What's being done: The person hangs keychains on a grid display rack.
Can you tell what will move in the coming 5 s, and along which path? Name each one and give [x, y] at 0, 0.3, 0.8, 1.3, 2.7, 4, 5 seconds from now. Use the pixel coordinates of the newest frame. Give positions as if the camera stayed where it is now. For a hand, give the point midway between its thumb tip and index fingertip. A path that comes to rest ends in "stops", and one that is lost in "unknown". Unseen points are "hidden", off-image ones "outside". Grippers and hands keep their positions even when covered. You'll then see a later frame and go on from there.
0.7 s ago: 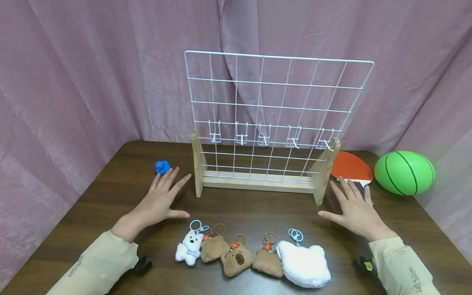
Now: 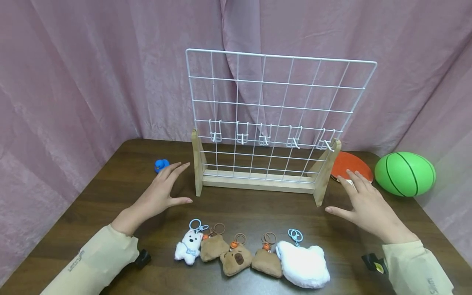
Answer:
left hand: [189, 182] [190, 177] [193, 175] stops
right hand: [330, 192] [326, 195] [313, 204] [300, 214] [294, 235] [301, 230] [311, 223]

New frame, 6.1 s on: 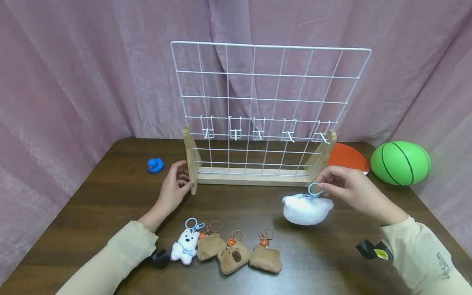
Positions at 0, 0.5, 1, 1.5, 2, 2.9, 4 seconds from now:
large white plush cat keychain: [308, 210] [310, 188] [317, 173] [316, 170] [311, 166] stops
right hand: [315, 187] [320, 165] [328, 147] [327, 142] [326, 143] [331, 141] [295, 194]

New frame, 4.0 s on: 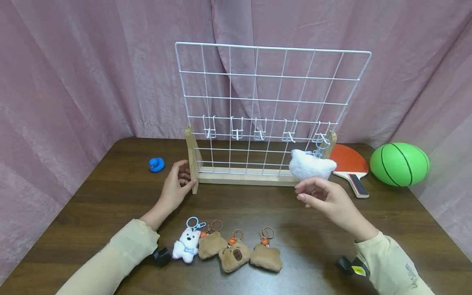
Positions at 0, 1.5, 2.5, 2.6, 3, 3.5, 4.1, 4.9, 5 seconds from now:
brown plush capybara keychain: [266, 257] [266, 257] [266, 258] [266, 258] [266, 258] [266, 255] [269, 245] [279, 225] [280, 218]
right hand: [295, 193] [264, 231] [265, 231] [265, 231] [266, 227] [267, 223] [271, 215] [281, 201] [283, 199]

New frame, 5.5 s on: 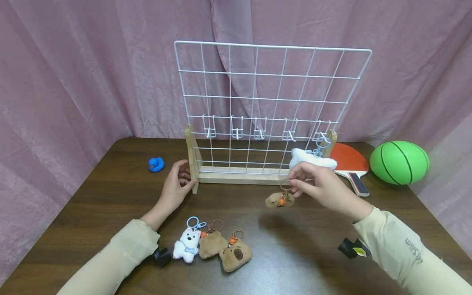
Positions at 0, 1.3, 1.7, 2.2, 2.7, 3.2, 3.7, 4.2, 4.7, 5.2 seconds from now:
brown plush capybara keychain: [280, 200] [289, 169] [286, 166] [284, 164] stops
right hand: [287, 183] [294, 142] [293, 140] [292, 140] [296, 137] [303, 130] [295, 147] [283, 174] [268, 193] [255, 209]

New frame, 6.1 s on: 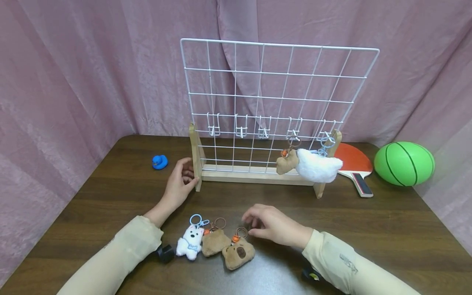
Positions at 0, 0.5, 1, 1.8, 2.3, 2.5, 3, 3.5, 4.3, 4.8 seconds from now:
brown plush capybara keychain: [238, 253] [238, 253] [238, 253] [238, 254] [239, 254] [239, 254] [241, 251] [245, 236] [247, 233] [247, 227]
right hand: [244, 226] [240, 230] [239, 233] [242, 232] [244, 228] [245, 227] [247, 219] [249, 212] [250, 207] [251, 203]

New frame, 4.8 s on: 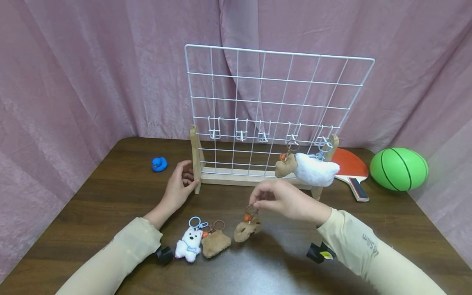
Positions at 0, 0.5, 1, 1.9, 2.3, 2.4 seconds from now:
brown plush capybara keychain: [247, 229] [248, 226] [249, 223] [254, 190] [258, 177] hidden
right hand: [250, 205] [251, 202] [252, 193] [257, 167] [261, 152] unknown

